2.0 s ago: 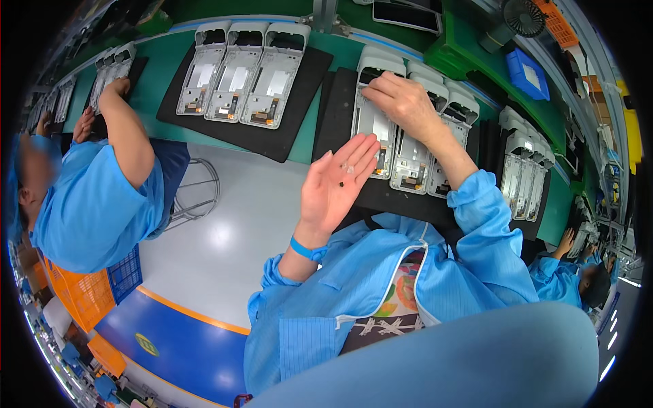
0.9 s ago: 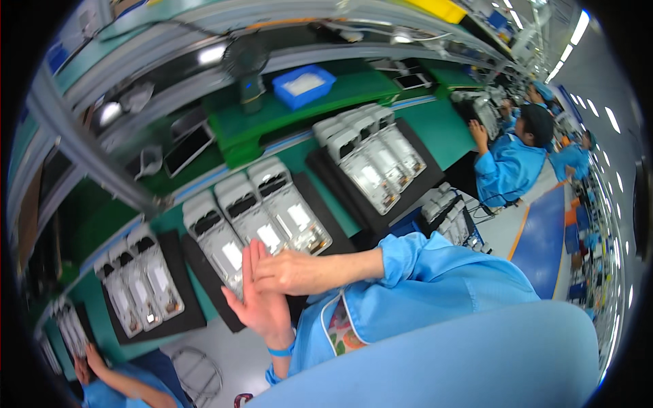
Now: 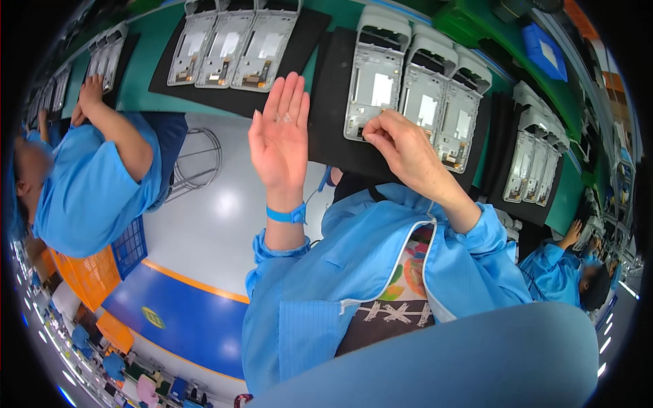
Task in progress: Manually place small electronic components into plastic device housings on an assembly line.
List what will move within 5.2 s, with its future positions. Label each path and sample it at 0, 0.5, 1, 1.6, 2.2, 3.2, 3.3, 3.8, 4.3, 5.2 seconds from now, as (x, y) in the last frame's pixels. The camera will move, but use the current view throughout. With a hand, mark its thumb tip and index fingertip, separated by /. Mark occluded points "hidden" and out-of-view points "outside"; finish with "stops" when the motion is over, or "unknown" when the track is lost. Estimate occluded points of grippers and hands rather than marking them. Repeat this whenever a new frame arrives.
black foam tray stack with grey housings: (531, 163) (531, 163) (531, 163) (531, 163) (531, 163) (498, 149) (499, 152) (513, 179) (545, 186) (568, 204)
handful of tiny clear plastic parts: (284, 118) (286, 119) (286, 114) hidden hidden hidden hidden hidden hidden (259, 142)
left hand: (256, 109)/(285, 78) (266, 108)/(290, 81) (271, 102)/(293, 78) (263, 104)/(284, 81) (263, 87)/(272, 72) (450, 132)/(460, 132) (452, 131)/(457, 129) unknown
right hand: (372, 135)/(373, 133) (361, 132)/(363, 133) (356, 134)/(361, 132) (387, 131)/(384, 120) (483, 119)/(486, 108) (538, 180)/(530, 176) (537, 186)/(529, 178) (547, 215)/(541, 209) (564, 212)/(566, 216) (550, 74)/(553, 72)

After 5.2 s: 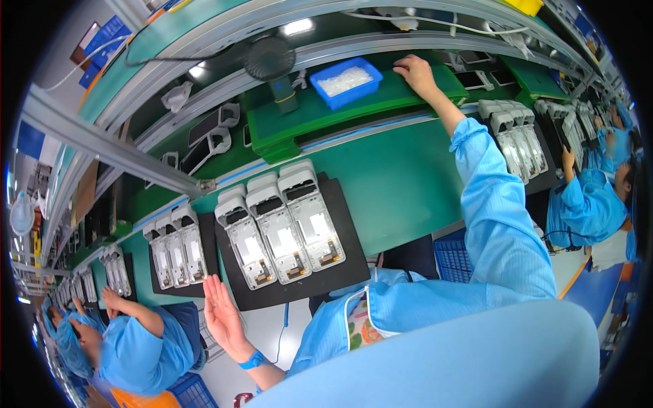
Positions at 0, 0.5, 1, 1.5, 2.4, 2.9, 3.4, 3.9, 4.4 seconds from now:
handful of tiny clear plastic parts: (221, 309) (265, 289) (326, 257) (318, 259) (303, 290) (295, 305) (295, 313) (295, 312) (286, 286)
tiny round black component: hidden hidden hidden (310, 284) (297, 312) (290, 326) (289, 331) (290, 330) (288, 308)
left hand: (205, 298)/(204, 279) (291, 263)/(309, 245) (302, 245)/(341, 225) (284, 247)/(328, 226) unknown
right hand: (394, 69)/(395, 63) (416, 62)/(412, 61) (328, 287)/(314, 285) (324, 278)/(317, 273) (318, 291)/(314, 285) (302, 267)/(299, 265) (298, 271)/(300, 268) (299, 267)/(301, 265) (292, 276)/(287, 273)

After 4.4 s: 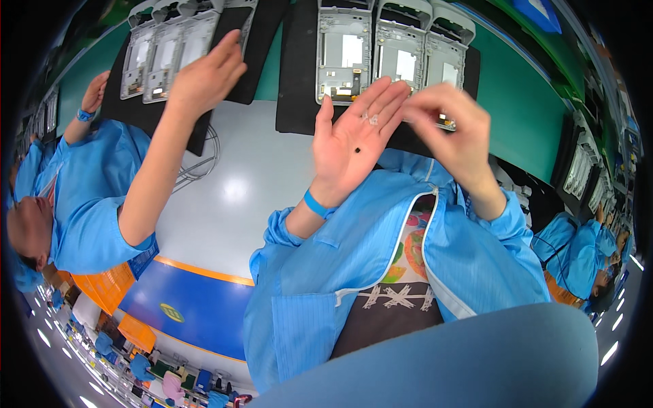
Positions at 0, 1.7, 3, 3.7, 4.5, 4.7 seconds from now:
black foam tray with three grey housings: (396, 63) (396, 63) (396, 63) (390, 65) (412, 69) (465, 90)
handful of tiny clear plastic parts: (370, 119) (371, 167) (244, 147) (243, 124) (240, 121) (310, 120)
tiny round black component: (357, 150) (420, 120) hidden hidden hidden hidden
left hand: (328, 93)/(391, 81) (370, 142)/(401, 153) (230, 137)/(252, 112) (241, 103)/(259, 88) (234, 102)/(258, 83) (311, 95)/(334, 85)
right hand: (410, 113)/(411, 104) (425, 124)/(428, 120) (472, 102)/(484, 83) (453, 94)/(461, 82) (470, 101)/(482, 83) (520, 125)/(528, 111)

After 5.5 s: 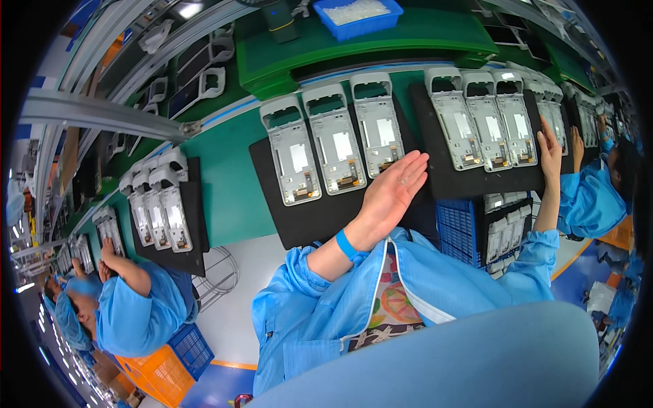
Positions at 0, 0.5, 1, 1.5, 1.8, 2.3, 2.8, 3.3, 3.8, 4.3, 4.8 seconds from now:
black foam tray with three grey housings: (486, 131) (473, 126) (455, 122) (446, 120) stops
handful of tiny clear plastic parts: (404, 181) (392, 197) (361, 189) (349, 201) (348, 198) (345, 192) (349, 201) (343, 203) (344, 202) (337, 204) (329, 211)
left hand: (401, 161)/(417, 153) (393, 177)/(410, 168) (340, 165)/(382, 157) (330, 170)/(363, 161) (348, 175)/(365, 149) (312, 165)/(360, 152) (310, 168)/(362, 159) (317, 169)/(361, 168) (324, 170)/(365, 166) (335, 185)/(358, 165) (329, 186)/(351, 172)
right hand: (538, 132)/(540, 115) (525, 122)/(527, 103) (506, 113)/(507, 97) (431, 132)/(427, 117) (409, 146)/(401, 135) (358, 183)/(353, 176) (354, 193)/(342, 184) (358, 188)/(349, 178) (357, 188)/(347, 178) (354, 137)/(355, 132) (339, 113)/(339, 110)

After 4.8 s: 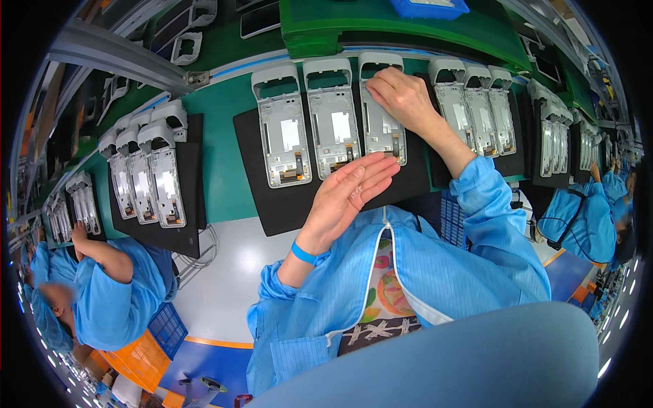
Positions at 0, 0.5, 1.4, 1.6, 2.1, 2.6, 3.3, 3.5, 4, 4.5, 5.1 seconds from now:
handful of tiny clear plastic parts: (357, 192) (350, 183) (350, 185) (348, 181) (348, 179) (324, 181) (313, 184) (309, 184) (309, 186) (309, 190) (283, 199)
left hand: (364, 166)/(383, 153) (345, 156)/(371, 139) (319, 147)/(371, 142) (312, 149)/(361, 135) (314, 153)/(354, 130) (320, 170)/(335, 135) (313, 175)/(326, 146) (291, 167)/(321, 140) (268, 164)/(316, 140) (272, 170)/(313, 150) (263, 187)/(286, 159)
right hand: (373, 89)/(374, 85) (381, 93)/(373, 85) (362, 165)/(354, 157) (361, 163)/(356, 155) (354, 168)/(352, 162) (337, 111)/(337, 106) (333, 97)/(326, 92) (332, 97)/(325, 92) (324, 172)/(312, 167) (312, 178)/(303, 173) (278, 103)/(279, 101)

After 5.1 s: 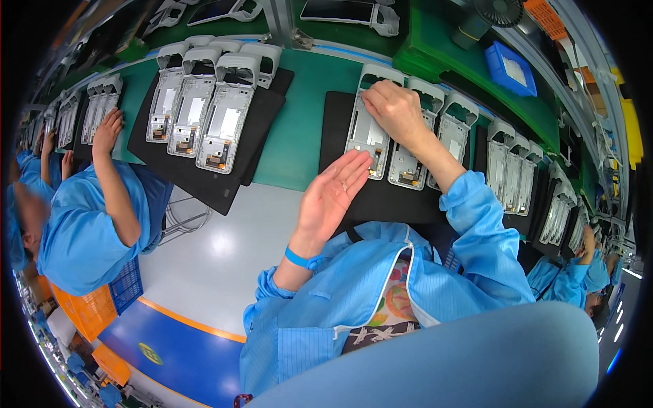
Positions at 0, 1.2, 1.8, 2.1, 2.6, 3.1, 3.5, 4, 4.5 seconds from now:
black foam tray with three grey housings: (100, 112) (100, 112) (100, 112) (100, 112) (207, 123) (324, 158) (420, 168) (437, 170) (437, 170)
left hand: (333, 167)/(358, 151) (293, 196)/(313, 176) (187, 213)/(192, 196) (150, 177)/(158, 163) (142, 178)/(148, 166) (219, 214)/(225, 206) (322, 218)/(338, 210) (323, 230)/(342, 238) (346, 220)/(363, 231)
right hand: (368, 99)/(370, 98) (377, 80)/(373, 58) (291, 136)/(287, 123) (265, 131)/(274, 117) (266, 138)/(269, 116) (404, 167)/(399, 128) (468, 172)/(465, 145) (502, 236)/(517, 213) (555, 351)/(570, 341)

